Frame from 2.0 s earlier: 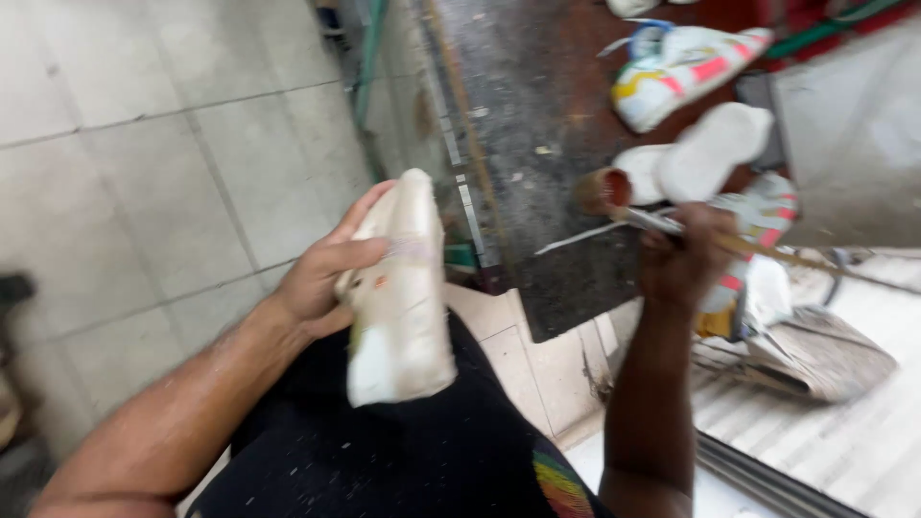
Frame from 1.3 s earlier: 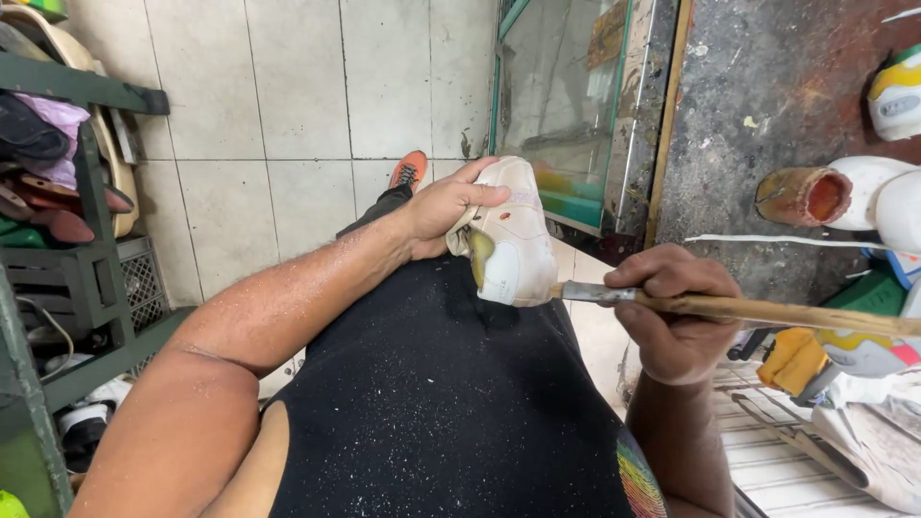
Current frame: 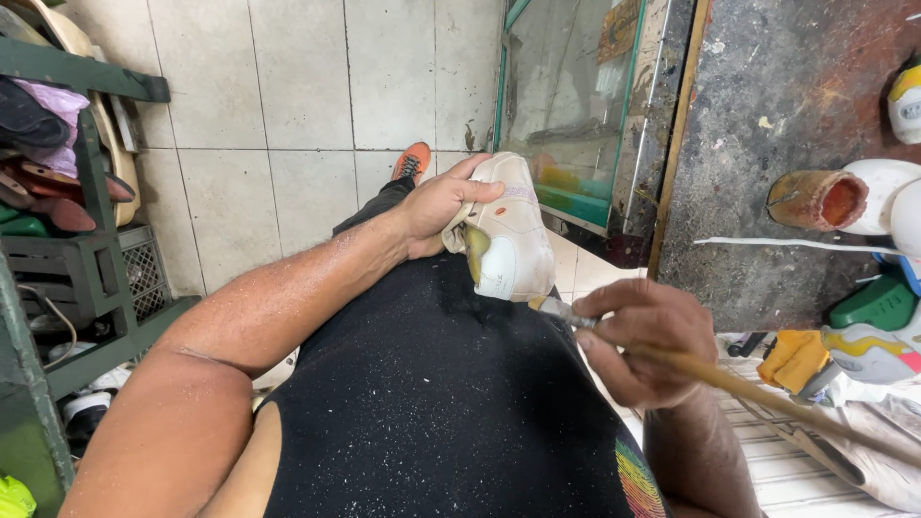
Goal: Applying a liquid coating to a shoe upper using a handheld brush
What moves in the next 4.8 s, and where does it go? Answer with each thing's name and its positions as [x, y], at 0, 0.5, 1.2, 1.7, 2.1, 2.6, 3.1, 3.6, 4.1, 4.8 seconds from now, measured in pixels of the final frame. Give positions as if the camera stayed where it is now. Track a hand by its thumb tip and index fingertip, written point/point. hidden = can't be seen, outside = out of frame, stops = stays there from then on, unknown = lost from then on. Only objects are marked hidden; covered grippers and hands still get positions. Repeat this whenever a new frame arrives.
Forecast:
cream sneaker upper: [511, 230] [510, 231] [504, 227] [504, 223] [502, 224] [493, 222] [491, 236] [546, 232] [508, 221] [469, 189]
long wooden-handled brush: [734, 384] [744, 273] [739, 317] [742, 317] [744, 218] [714, 174] [497, 210] [762, 111] [583, 111] outside
left hand: [500, 188]/[490, 153] [504, 193]/[494, 151] [496, 188]/[487, 155] [494, 182]/[487, 150] [498, 186]/[494, 148] [491, 178]/[496, 150] [504, 181]/[514, 162] [505, 219]/[574, 182] [515, 287]/[533, 197] [484, 256]/[487, 168]
right hand: [583, 328]/[599, 330] [602, 268]/[636, 262] [598, 285]/[619, 302] [589, 295]/[610, 305] [616, 248]/[642, 239] [576, 227]/[588, 240] [503, 280]/[538, 198] [541, 306]/[578, 208] [526, 280]/[593, 174] [870, 229]/[898, 229]

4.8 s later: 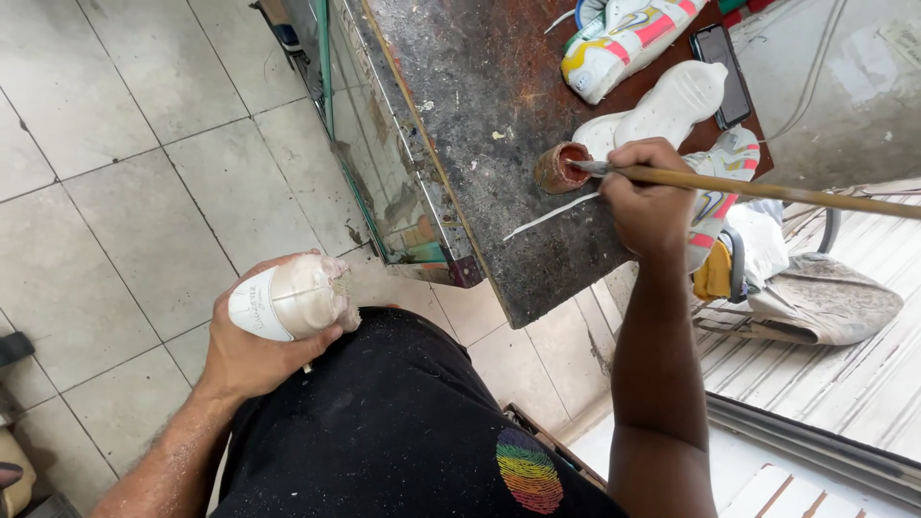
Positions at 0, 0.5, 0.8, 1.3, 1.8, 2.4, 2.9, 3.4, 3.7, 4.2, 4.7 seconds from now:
cream sneaker upper: [295, 298] [304, 294] [303, 292] [351, 294] [361, 315] [355, 317] [356, 321] [363, 307] [370, 306] [377, 291] [368, 275]
long wooden-handled brush: [748, 189] [740, 127] [741, 154] [654, 223] [525, 254] [508, 295] [519, 338] [528, 248] [543, 252] [564, 341] [541, 384]
left hand: [338, 345]/[303, 274] [342, 338]/[308, 273] [341, 332]/[307, 268] [362, 324]/[336, 257] [373, 330]/[354, 270] [365, 330]/[347, 273] [365, 335]/[344, 278] [368, 329]/[342, 268] [360, 336]/[357, 268] [369, 335]/[362, 263] [365, 324]/[349, 263]
right hand: [607, 173]/[619, 165] [597, 151]/[603, 149] [647, 144]/[655, 143] [667, 200]/[653, 213] [466, 288]/[473, 268] [406, 336]/[431, 329] [410, 351]/[428, 358] [449, 272]/[459, 260] [445, 281]/[470, 269] [432, 324]/[458, 336] [424, 329]/[432, 354]

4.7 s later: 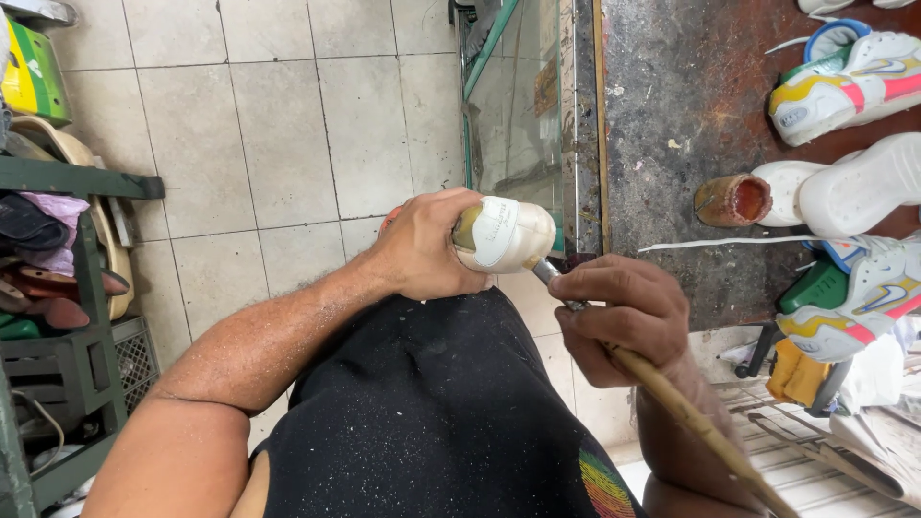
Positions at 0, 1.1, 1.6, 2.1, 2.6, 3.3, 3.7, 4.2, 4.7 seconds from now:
cream sneaker upper: [505, 235] [501, 243] [500, 243] [499, 241] [496, 252] [486, 244] [481, 243] [491, 245] [498, 242]
long wooden-handled brush: [673, 404] [735, 284] [738, 250] [733, 296] [724, 251] [718, 287] [719, 285] [725, 261] [728, 246]
left hand: [484, 280]/[492, 218] [478, 264]/[500, 201] [488, 261]/[502, 198] [480, 260]/[495, 201] [479, 267]/[499, 209] [466, 263]/[483, 204] [465, 264]/[479, 202] [476, 267]/[490, 204] [476, 263]/[495, 201]
right hand: [562, 305]/[565, 331] [591, 255]/[622, 260] [607, 233]/[651, 229] [573, 280]/[606, 279] [580, 247]/[611, 241] [561, 270]/[583, 275] [558, 287]/[584, 284] [574, 248]/[604, 251] [587, 241]/[620, 243]

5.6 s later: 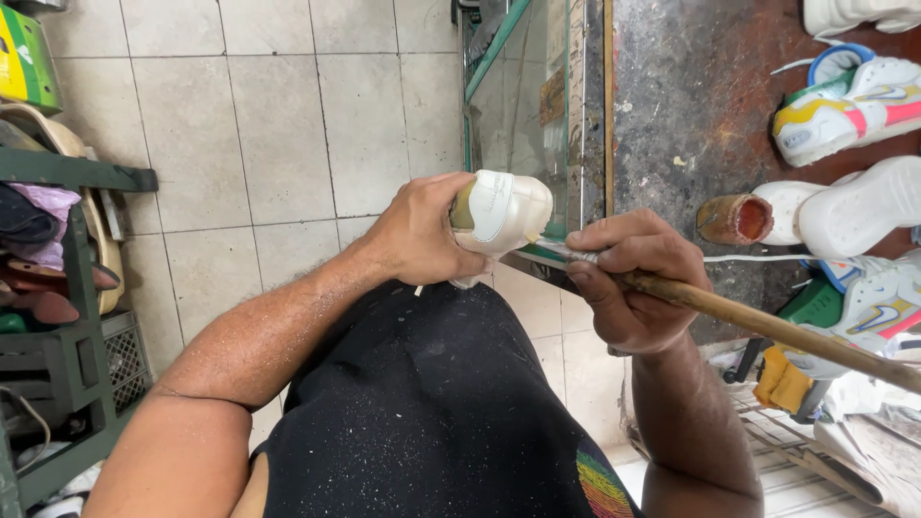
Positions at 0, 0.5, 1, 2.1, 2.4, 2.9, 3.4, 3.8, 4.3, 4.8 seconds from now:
cream sneaker upper: [502, 219] [504, 217] [489, 218] [500, 247] [487, 243] [479, 267] [475, 271] [477, 267] [475, 249] [465, 234]
long wooden-handled brush: [734, 315] [751, 313] [735, 288] [772, 158] [744, 182] [746, 160] [720, 198] [700, 221] [830, 285] outside
left hand: [481, 262]/[488, 198] [516, 247]/[500, 183] [502, 223]/[494, 185] [497, 212]/[519, 208] [472, 196]/[499, 202] [472, 215]/[501, 222] [473, 219]/[498, 227] [476, 219]/[500, 230] [466, 208]/[488, 203] [443, 185]/[477, 180]
right hand: [573, 264]/[602, 269] [570, 242]/[599, 249] [537, 257]/[559, 269] [596, 139]/[625, 146] [563, 210]/[589, 211] [587, 157]/[609, 162] [536, 216]/[562, 217] [518, 268]/[536, 264] [686, 253]/[713, 262] [790, 223]/[806, 231]

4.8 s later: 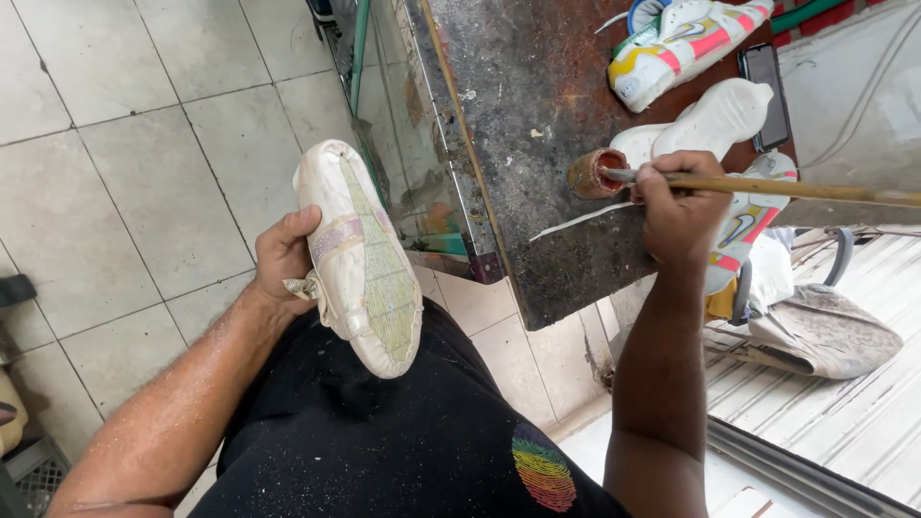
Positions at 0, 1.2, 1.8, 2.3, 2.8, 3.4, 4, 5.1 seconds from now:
cream sneaker upper: [357, 256] [367, 269] [403, 267] [397, 269] [393, 275] [389, 281] [402, 282] [393, 281]
long wooden-handled brush: [763, 187] [762, 174] [616, 201] [605, 174] [600, 184] [548, 267] [560, 164] [568, 219]
left hand: [316, 214]/[354, 199] [339, 230]/[372, 225] [371, 192]/[416, 207] [373, 194]/[414, 214] [363, 200]/[407, 216] [353, 216]/[397, 223] [365, 217]/[409, 223] [359, 216]/[402, 220]
right hand: [646, 165]/[660, 168] [693, 154]/[701, 161] [475, 217]/[491, 206] [454, 212]/[467, 210] [459, 205]/[473, 212] [421, 328]/[436, 324] [454, 198]/[467, 198] [445, 267]/[457, 267]

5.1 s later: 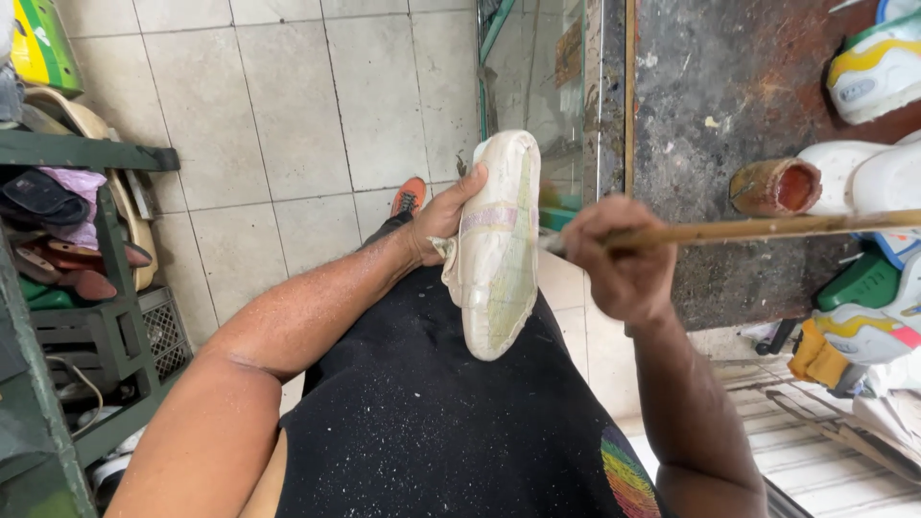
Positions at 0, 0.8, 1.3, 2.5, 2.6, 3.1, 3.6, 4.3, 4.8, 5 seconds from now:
cream sneaker upper: [498, 242] [498, 238] [489, 232] [472, 176] [472, 166] [509, 152] [510, 163] [489, 141] [509, 139] [520, 155]
long wooden-handled brush: [734, 230] [736, 158] [738, 146] [752, 208] [753, 208] [767, 206] [767, 213] [755, 256] [791, 237] [825, 192]
left hand: [486, 167]/[524, 182] [491, 177]/[520, 192] [487, 178]/[511, 183] [479, 186]/[489, 124] [488, 206]/[490, 122] [506, 216]/[516, 170] [501, 222]/[517, 185] [485, 179]/[495, 140] [490, 193]/[510, 170] [498, 198]/[520, 186]
right hand: [567, 244]/[581, 248] [566, 174]/[588, 176] [556, 172]/[577, 172] [613, 201]/[640, 201] [613, 198]/[643, 199] [664, 198]/[691, 189] [633, 196]/[660, 194] [634, 244]/[666, 241] [661, 214]/[690, 211] [684, 160]/[711, 160]

